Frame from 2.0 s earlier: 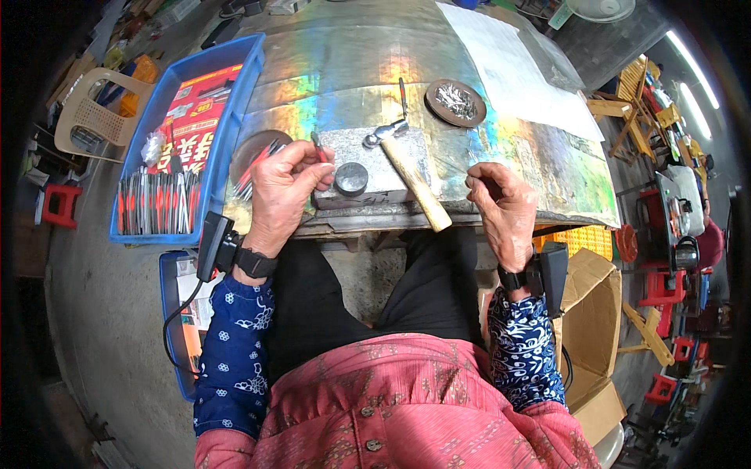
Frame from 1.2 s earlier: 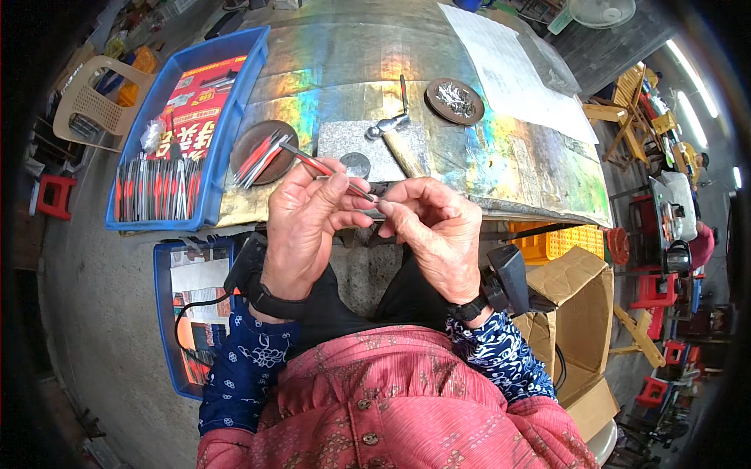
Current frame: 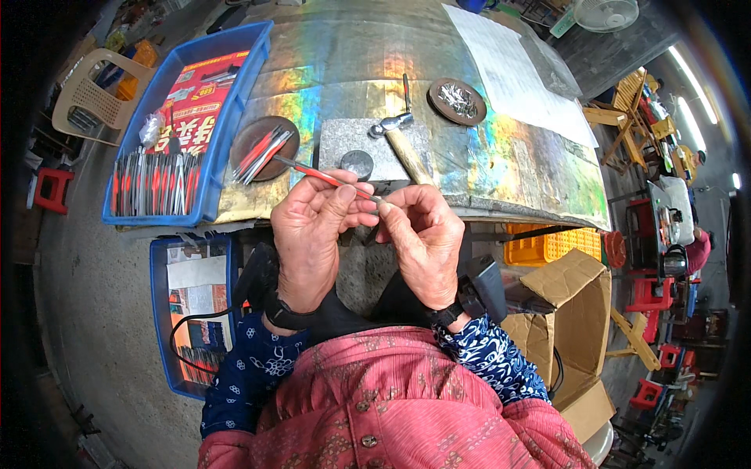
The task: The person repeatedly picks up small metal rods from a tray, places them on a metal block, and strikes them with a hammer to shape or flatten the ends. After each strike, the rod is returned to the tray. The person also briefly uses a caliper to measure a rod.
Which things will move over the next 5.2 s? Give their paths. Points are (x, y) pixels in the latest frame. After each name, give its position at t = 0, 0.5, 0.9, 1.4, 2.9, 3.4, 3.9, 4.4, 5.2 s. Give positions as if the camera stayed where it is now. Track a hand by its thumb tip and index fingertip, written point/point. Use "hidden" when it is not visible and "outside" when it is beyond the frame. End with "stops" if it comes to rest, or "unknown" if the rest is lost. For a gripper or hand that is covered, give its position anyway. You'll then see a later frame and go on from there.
red and grey metal rod tool: (327, 178) (312, 137) (327, 136) (325, 137) (366, 136) (369, 137) (367, 137) (311, 113) (262, 139)
wooden-handled ball-peen hammer: (406, 152) (409, 156) (407, 156) (406, 155) (436, 121) (418, 115) (415, 117) (439, 143) (405, 159)
left hand: (346, 184)/(351, 174) (331, 148)/(335, 140) (343, 149)/(344, 143) (343, 150)/(344, 146) (361, 150)/(360, 139) (363, 151)/(360, 139) (362, 151)/(359, 139) (329, 124)/(336, 120) (280, 148)/(285, 145)
right hand: (385, 205)/(386, 206) (426, 198)/(436, 174) (420, 203)/(434, 172) (421, 202)/(432, 172) (477, 190)/(487, 158) (471, 184)/(473, 150) (467, 181)/(467, 149) (470, 185)/(476, 163) (427, 193)/(432, 166)

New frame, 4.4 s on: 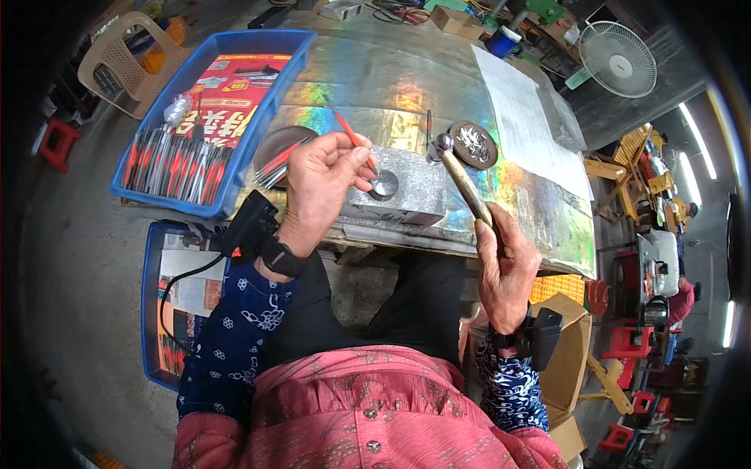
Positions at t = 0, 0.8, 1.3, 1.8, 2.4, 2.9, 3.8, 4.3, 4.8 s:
red and grey metal rod tool: (350, 134) (297, 148) (299, 164) (297, 168) (332, 180) (348, 181) (412, 235) (421, 245) (425, 248)
wooden-handled ball-peen hammer: (465, 185) (427, 193) stops
dark grey metal rod tool: (428, 127) (428, 127) (428, 127) (426, 124) (471, 138) (458, 180) (446, 242) (453, 251) (455, 256)
left hand: (365, 148)/(370, 145) (314, 160)/(317, 158) (305, 168)/(308, 167) (302, 173)/(307, 170) (336, 160)/(340, 157) (354, 173)/(355, 164) (412, 229)/(414, 220) (422, 236)/(425, 228) (429, 235)/(429, 230)
right hand: (482, 225)/(489, 207) (437, 227)/(446, 202) (439, 138)/(445, 138) (431, 134)/(438, 134) (448, 150)/(454, 150) (422, 193)/(434, 194) (410, 253)/(418, 207) (417, 257)/(422, 209) (421, 255)/(422, 208)

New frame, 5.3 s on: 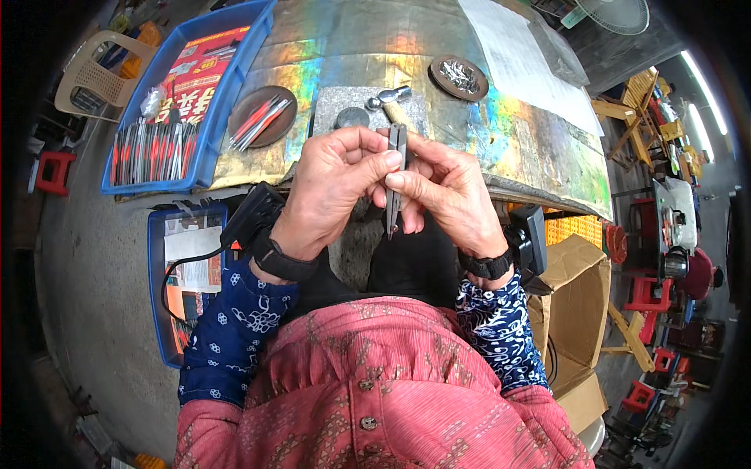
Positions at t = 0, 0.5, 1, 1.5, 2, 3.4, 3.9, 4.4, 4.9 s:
red and grey metal rod tool: (392, 178) (391, 180) (389, 196) (404, 227) (409, 210) (420, 203) (425, 196) (441, 177) (444, 121)
dark grey metal rod tool: (400, 179) (397, 181) (396, 197) (409, 230) (415, 214) (425, 208) (429, 201) (446, 182) (451, 125)
left hand: (394, 156)/(394, 150) (392, 155)/(391, 155) (390, 168)/(390, 169) (411, 209)/(414, 214) (407, 237)/(402, 222) (383, 202)/(404, 206) (384, 204)/(403, 209) (420, 182)/(429, 185) (443, 138)/(446, 142)
right hand: (390, 174)/(383, 139) (388, 176)/(383, 144) (402, 170)/(385, 153) (433, 183)/(414, 176) (437, 179)/(418, 175) (456, 163)/(437, 156) (466, 154)/(442, 146) (483, 135)/(462, 126) (487, 74)/(466, 59)

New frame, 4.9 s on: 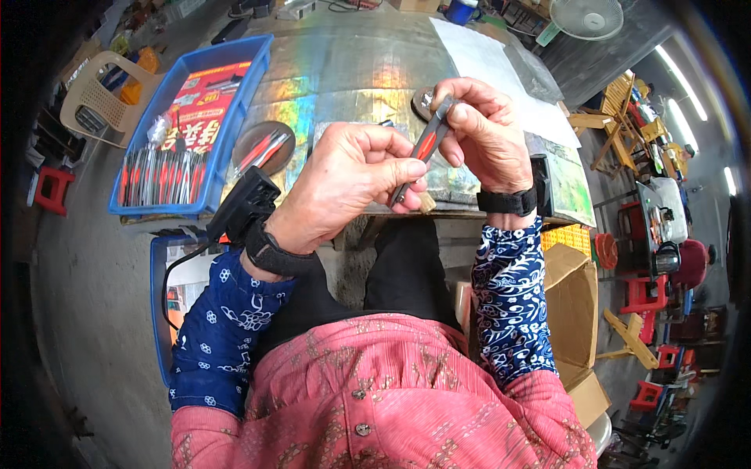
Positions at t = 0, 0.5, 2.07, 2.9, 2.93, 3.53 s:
red and grey metal rod tool: (422, 149) (438, 82) (282, 132) hidden hidden hidden
dark grey metal rod tool: (428, 151) (444, 85) (394, 112) (391, 108) (390, 108) hidden
left hand: (422, 163)/(425, 166) (440, 96)/(440, 103) (278, 150)/(275, 145) (255, 168)/(255, 169) (256, 168)/(255, 169) (197, 162)/(196, 157)
right hand: (455, 106)/(438, 95) (470, 39)/(448, 28) (392, 89)/(393, 107) (390, 117)/(398, 108) (389, 117)/(398, 109) (390, 107)/(396, 100)

